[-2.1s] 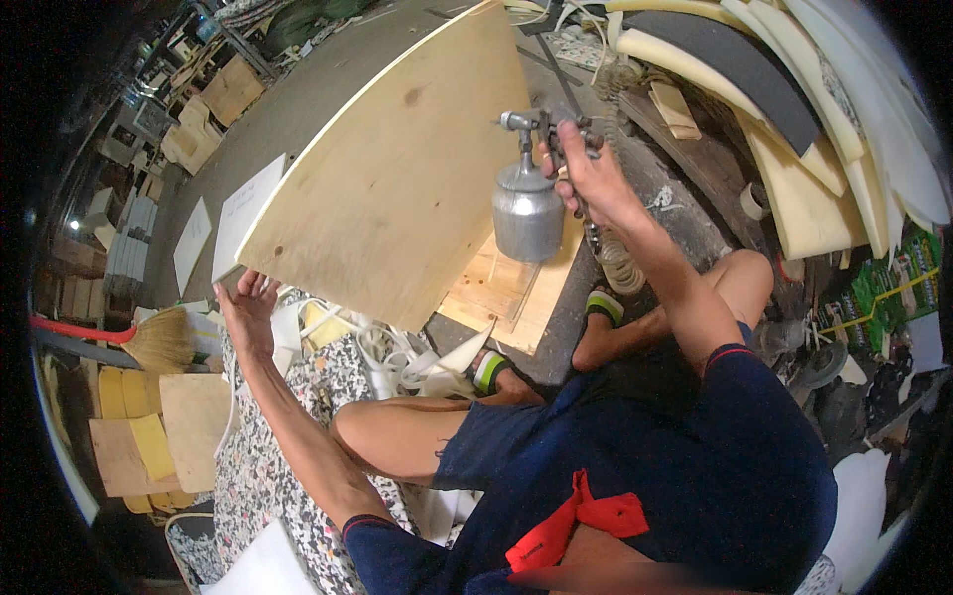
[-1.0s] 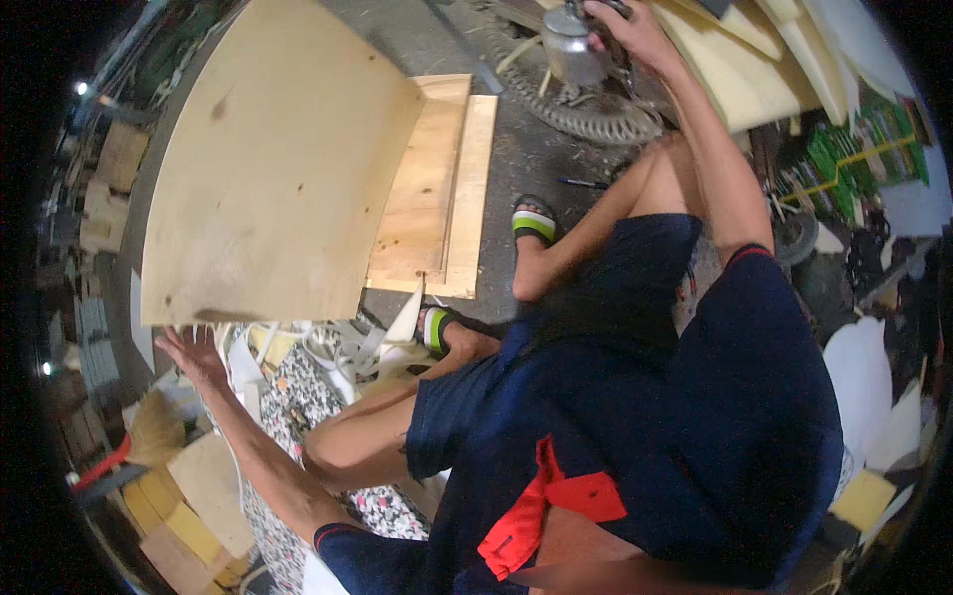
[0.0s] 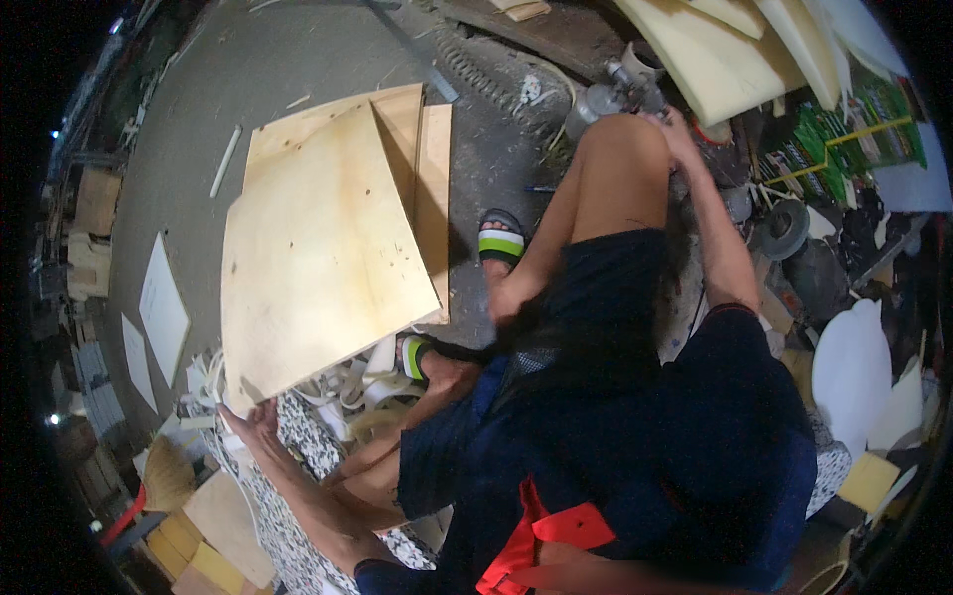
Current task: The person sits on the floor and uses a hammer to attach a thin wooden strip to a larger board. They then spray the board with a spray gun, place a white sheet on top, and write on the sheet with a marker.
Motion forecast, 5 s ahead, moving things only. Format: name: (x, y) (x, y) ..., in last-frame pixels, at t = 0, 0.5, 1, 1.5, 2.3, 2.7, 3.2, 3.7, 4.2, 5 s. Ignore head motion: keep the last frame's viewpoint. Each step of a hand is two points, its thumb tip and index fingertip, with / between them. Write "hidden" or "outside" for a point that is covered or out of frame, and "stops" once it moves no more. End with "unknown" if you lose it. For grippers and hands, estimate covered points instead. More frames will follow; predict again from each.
metal spray gun: (603, 104) (595, 120) (588, 137) stops
thin plywood board: (320, 253) (337, 242) (350, 239) (354, 238) (356, 231) (337, 219) (370, 201) (370, 201) (335, 201) (400, 256)
left hand: (216, 401)/(244, 392) (244, 395)/(263, 373) (256, 408)/(283, 382) (245, 426)/(261, 396) (251, 410)/(276, 390) (276, 399)/(306, 380) (385, 371)/(415, 341) (362, 354)/(378, 344) (319, 572)/(315, 555) outside
right hand: (639, 114)/(641, 106) (633, 146)/(636, 134) (685, 124)/(681, 119) (508, 221)/(510, 253) (483, 225)/(479, 226) (444, 121)/(441, 125) (482, 72)/(483, 81) (425, 67)/(429, 75) (437, 307)/(438, 298) (370, 278)/(379, 265)

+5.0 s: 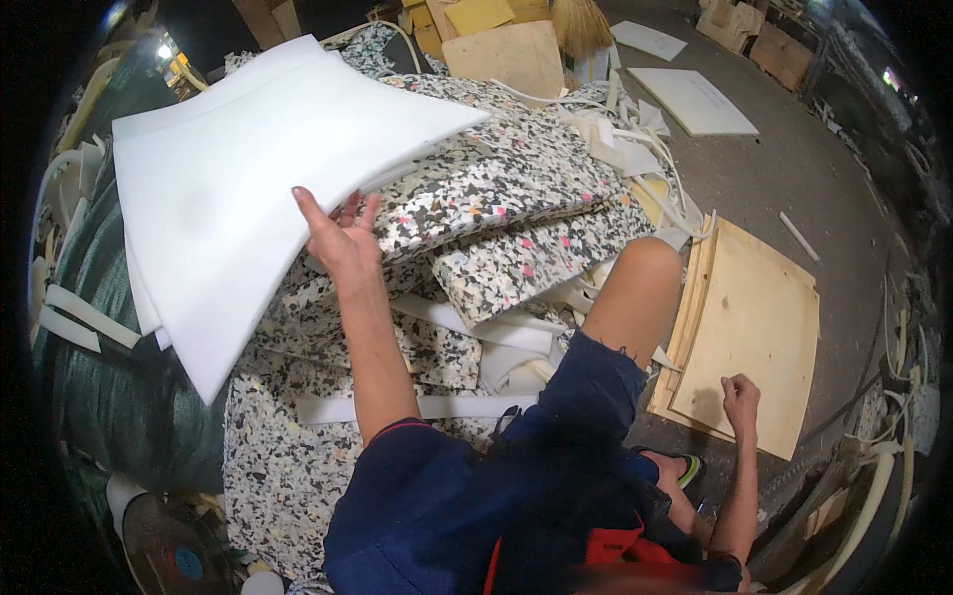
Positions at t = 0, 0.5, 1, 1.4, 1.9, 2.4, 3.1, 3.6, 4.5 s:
white foam sheet: (253, 178) (445, 31) (785, 254) (861, 281) (822, 336) (798, 357) (771, 362) (769, 357) (763, 360)
left hand: (302, 192)/(318, 196) outside unknown
right hand: (727, 379)/(730, 387) (814, 314)/(801, 327) (864, 340)/(838, 304) (877, 433)/(889, 425) (849, 449)/(860, 451) (822, 475)/(824, 484) (795, 479)/(794, 488) (793, 465)/(791, 475) (791, 468)/(793, 481)

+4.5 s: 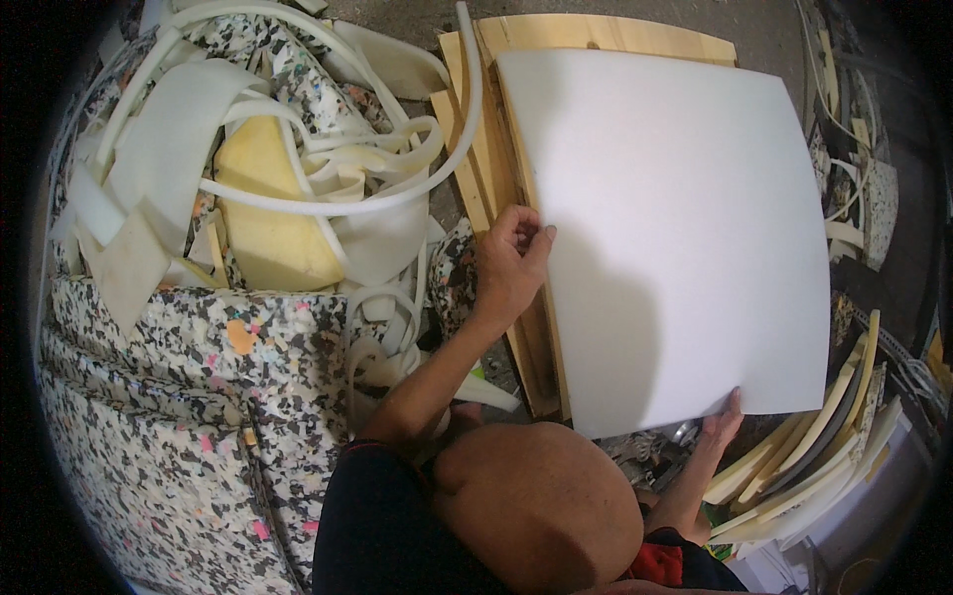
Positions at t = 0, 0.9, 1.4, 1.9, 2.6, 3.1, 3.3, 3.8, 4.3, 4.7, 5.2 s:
white foam sheet: (673, 235) (676, 250) (666, 287) (638, 340) (630, 332) (618, 333) (615, 330) (616, 330) (623, 248) (626, 209) (641, 211)
left hand: (549, 230)/(540, 227) (550, 222)/(530, 219) (545, 216)/(525, 210) (534, 211)/(512, 198) (547, 217)/(580, 213) (558, 248)/(520, 218) (559, 252)/(521, 222) (557, 251)/(521, 222) (540, 218)/(504, 196) (545, 116)/(500, 90) (610, 76)/(550, 70)
right hand: (734, 389)/(739, 377) (737, 386)/(740, 374) (736, 377)/(737, 367) (720, 360)/(729, 353) (707, 353)/(711, 348) (662, 378)/(661, 375) (658, 376)/(661, 373) (655, 374)/(659, 371) (648, 374)/(645, 368) (670, 358)/(659, 352) (690, 362)/(667, 352)

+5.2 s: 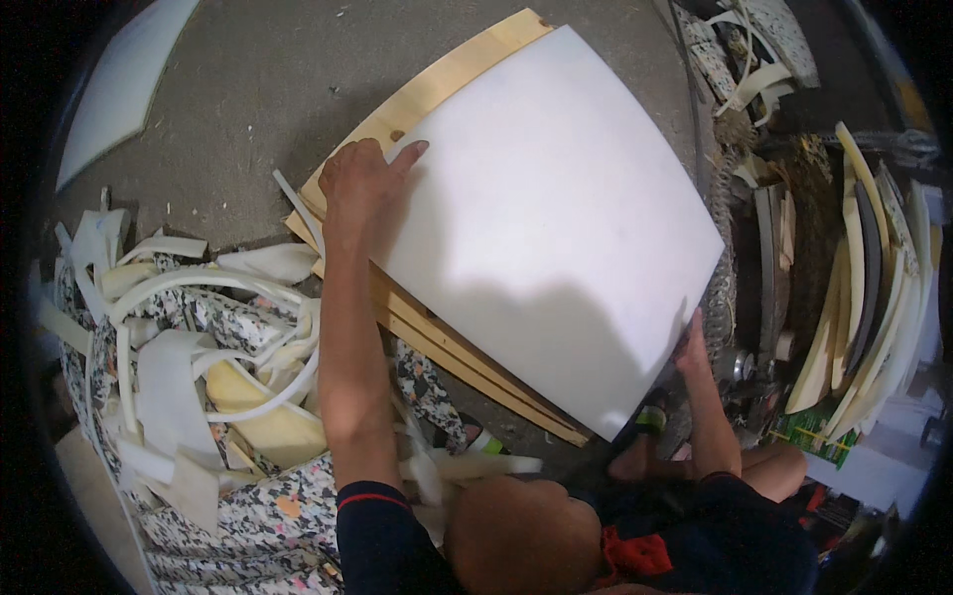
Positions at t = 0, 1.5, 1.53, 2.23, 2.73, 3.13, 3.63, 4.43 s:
white foam sheet: (551, 223) (532, 269) (532, 272) (545, 292) (594, 303) (544, 253) (530, 247) (529, 249)
left hand: (422, 150)/(380, 181) (526, 297)/(485, 266) (517, 290)/(471, 260) (470, 265)/(435, 248) (509, 302)/(495, 277) (469, 214)/(442, 197) (452, 210)/(423, 196) (446, 210)/(420, 198)
right hand: (699, 308)/(677, 311) (520, 37)/(541, 39) (526, 34)/(547, 39) (705, 41)/(702, 69) (711, 27)/(700, 28) (527, 41)/(539, 42) (521, 70)/(524, 68) (509, 74)/(510, 70)

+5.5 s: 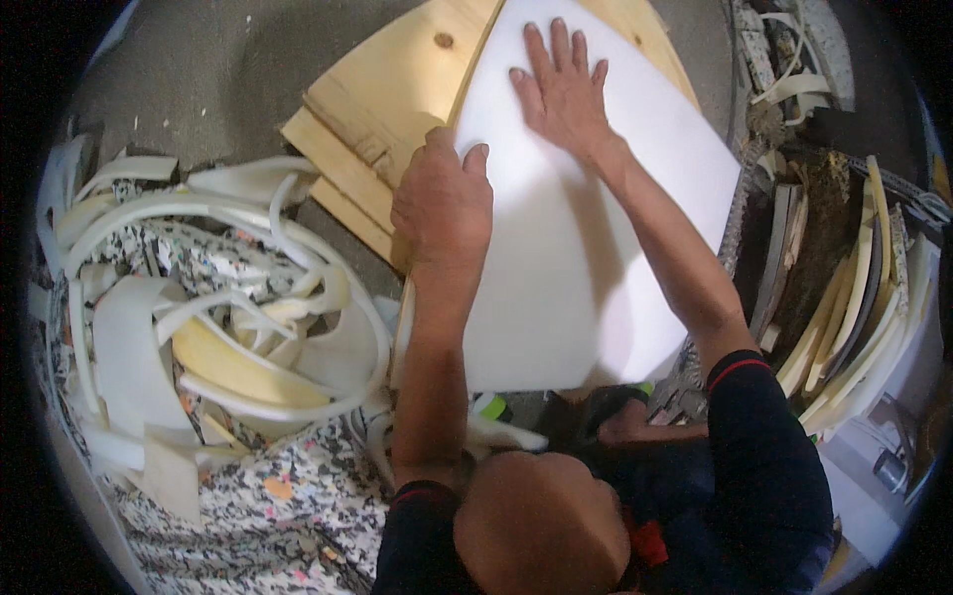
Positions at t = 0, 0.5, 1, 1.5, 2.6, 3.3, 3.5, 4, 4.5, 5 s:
white foam sheet: (581, 208) (578, 220) (576, 234) (565, 238) (570, 223) (579, 212) (584, 219) (569, 224) (568, 230) (558, 228)
left hand: (479, 157)/(442, 143) (451, 288)/(425, 278) (427, 273)/(405, 266) (348, 323)/(343, 313) (399, 398)/(374, 366) (448, 394)/(402, 363) (463, 392)/(422, 368) (431, 375)/(410, 370) (413, 371)/(388, 365) (408, 385)/(387, 374)
right hand: (517, 76)/(540, 30) (490, 235)/(512, 162) (450, 249)/(467, 174) (459, 264)/(465, 193) (418, 344)/(407, 334) (450, 355)/(439, 351) (456, 358)/(443, 357) (470, 364)/(472, 286) (433, 366)/(433, 290) (428, 353)/(425, 283)

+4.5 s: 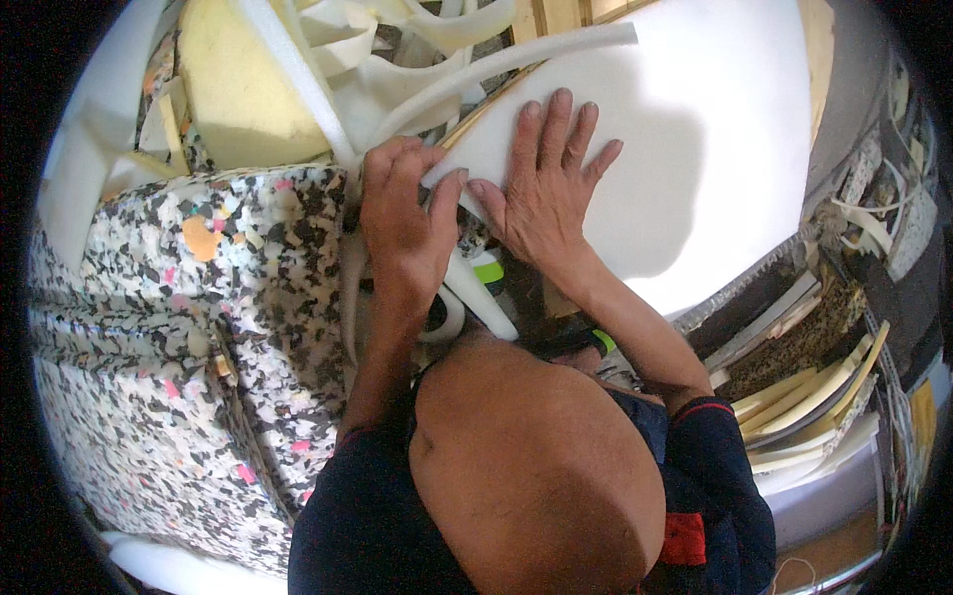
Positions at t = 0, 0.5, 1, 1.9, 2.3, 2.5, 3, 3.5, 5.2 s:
white foam sheet: (655, 156) (646, 148) (651, 152) (647, 156) (649, 148) (664, 143) (674, 147) stops
left hand: (453, 174)/(433, 148) (425, 192)/(404, 169) (444, 182)/(430, 177) (424, 172)/(415, 166) (415, 173)/(407, 159) (418, 174)/(409, 161) (421, 161)/(409, 152) (674, 57)/(667, 31) (721, 37)/(747, 10)
right hand: (467, 186)/(531, 106) (470, 169)/(530, 93) (473, 167)/(535, 93) (455, 231)/(450, 169) (467, 219)/(477, 142) (472, 166)/(530, 89) (561, 53)/(643, 21) outside (770, 216)/(770, 229)

